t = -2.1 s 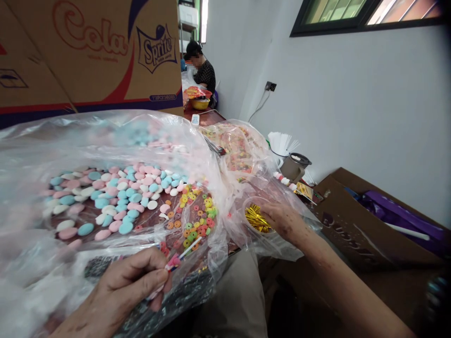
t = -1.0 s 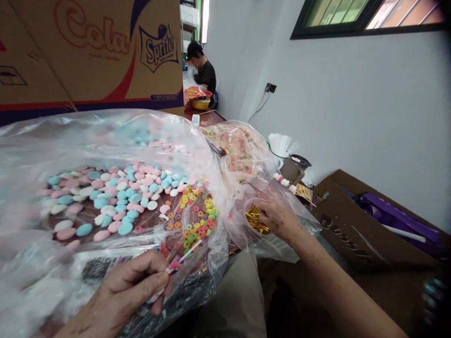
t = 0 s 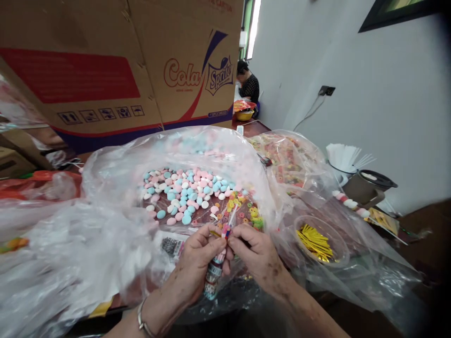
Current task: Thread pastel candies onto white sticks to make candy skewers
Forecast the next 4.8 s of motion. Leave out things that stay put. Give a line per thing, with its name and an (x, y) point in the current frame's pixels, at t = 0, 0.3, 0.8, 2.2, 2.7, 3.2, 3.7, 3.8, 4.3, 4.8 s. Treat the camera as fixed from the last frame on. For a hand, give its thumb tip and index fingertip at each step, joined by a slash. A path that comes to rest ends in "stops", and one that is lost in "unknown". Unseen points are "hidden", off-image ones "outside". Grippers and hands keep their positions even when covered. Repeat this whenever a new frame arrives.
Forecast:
wrapped candy skewer with blue tip: (216, 263) (216, 252) (199, 278) (185, 223) (76, 290) hidden hidden hidden hidden hidden
printed clear candy wrapper: hidden hidden hidden hidden hidden (180, 256) (196, 254) (197, 254) (200, 260) (213, 253)
left hand: (228, 238)/(223, 240) (227, 238)/(220, 245) (229, 276)/(221, 280) (197, 217)/(187, 205) (104, 294)/(112, 278) (92, 289)/(99, 280) (190, 243)/(188, 249) (192, 241)/(188, 249) (203, 242)/(200, 249) (216, 249)/(208, 259)
right hand: (231, 237)/(231, 255) (230, 242)/(225, 247) (229, 265)/(220, 268) unknown

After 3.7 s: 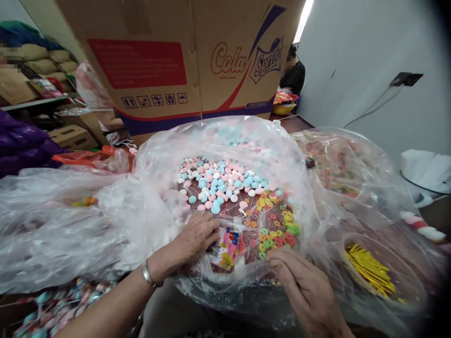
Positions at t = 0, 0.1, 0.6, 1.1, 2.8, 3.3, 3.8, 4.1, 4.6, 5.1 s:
pink and white candy skewer: (423, 226) (423, 226) (423, 226) (423, 226) (401, 238) (311, 255) (301, 263) (287, 273) (267, 272) (265, 272)
printed clear candy wrapper: (223, 244) (224, 244) (230, 251) (244, 248) (255, 242) (252, 244) (251, 252) (253, 265) (255, 270) (253, 270)
left hand: (218, 233)/(215, 237) (219, 231)/(215, 237) (234, 234)/(230, 241) (248, 245)/(239, 253) (251, 239)/(247, 247) (245, 241)/(245, 246) (243, 250)/(240, 254) (251, 268)/(241, 272) (268, 295)/(263, 287) (271, 304)/(259, 284)
right hand: (278, 263)/(267, 267) (276, 261)/(266, 269) (240, 247)/(241, 234) (262, 245)/(256, 249) outside (387, 284)/(364, 269) (371, 280)/(352, 273) (349, 279)/(335, 284) (316, 274)/(309, 284) (309, 265)/(310, 279)

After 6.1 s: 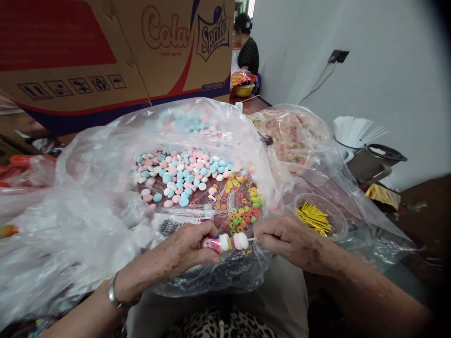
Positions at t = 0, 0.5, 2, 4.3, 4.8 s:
printed clear candy wrapper: (210, 243) (210, 246) (218, 250) hidden hidden
left hand: (221, 258)/(214, 248) (228, 268)/(222, 248) (232, 270)/(224, 262) unknown
right hand: (261, 237)/(272, 251) (256, 231)/(255, 238) (232, 243)/(242, 257) unknown

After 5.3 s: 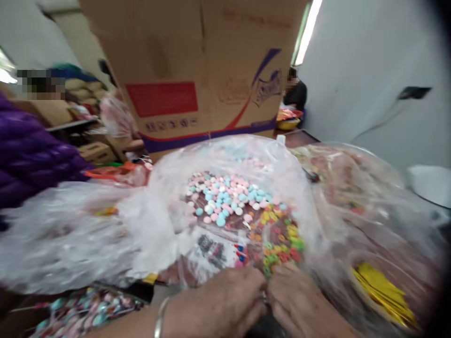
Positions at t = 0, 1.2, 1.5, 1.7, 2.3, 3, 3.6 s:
pink and white candy skewer: hidden (228, 274) (231, 276) (235, 278) (267, 306) (251, 281) hidden
printed clear candy wrapper: hidden (229, 272) (232, 274) (235, 277) (267, 304) (251, 281) hidden
gold twist tie: hidden hidden hidden hidden (302, 262) (260, 254) hidden
left hand: (270, 314)/(275, 315) (247, 257)/(235, 268) (251, 260)/(237, 273) (255, 264)/(239, 275) (285, 285)/(275, 296) (269, 257)/(261, 266) (268, 294)/(272, 298)

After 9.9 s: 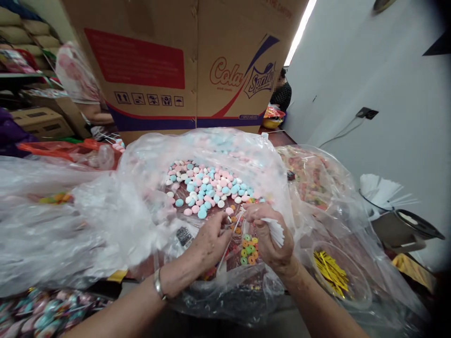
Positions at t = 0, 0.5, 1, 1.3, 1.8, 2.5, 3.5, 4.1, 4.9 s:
bundle of white sticks: (268, 226) (226, 251) (219, 227) (170, 220) (157, 224) (159, 223) (180, 213) (193, 204) (245, 285)
left hand: (234, 231)/(235, 224) (231, 212)/(229, 217) (227, 206)/(220, 221) (183, 204)/(178, 221) (172, 209)/(167, 225) (173, 210)/(169, 222) (198, 210)/(193, 216) (211, 205)/(199, 212) (242, 293)/(244, 271)
right hand: (260, 222)/(252, 219) (220, 276)/(207, 261) (220, 273)/(214, 233) (209, 197)/(203, 197) (159, 201)/(152, 192) (174, 210)/(172, 209) (177, 258)/(184, 219) (274, 266)/(262, 267) (271, 224)/(270, 231)

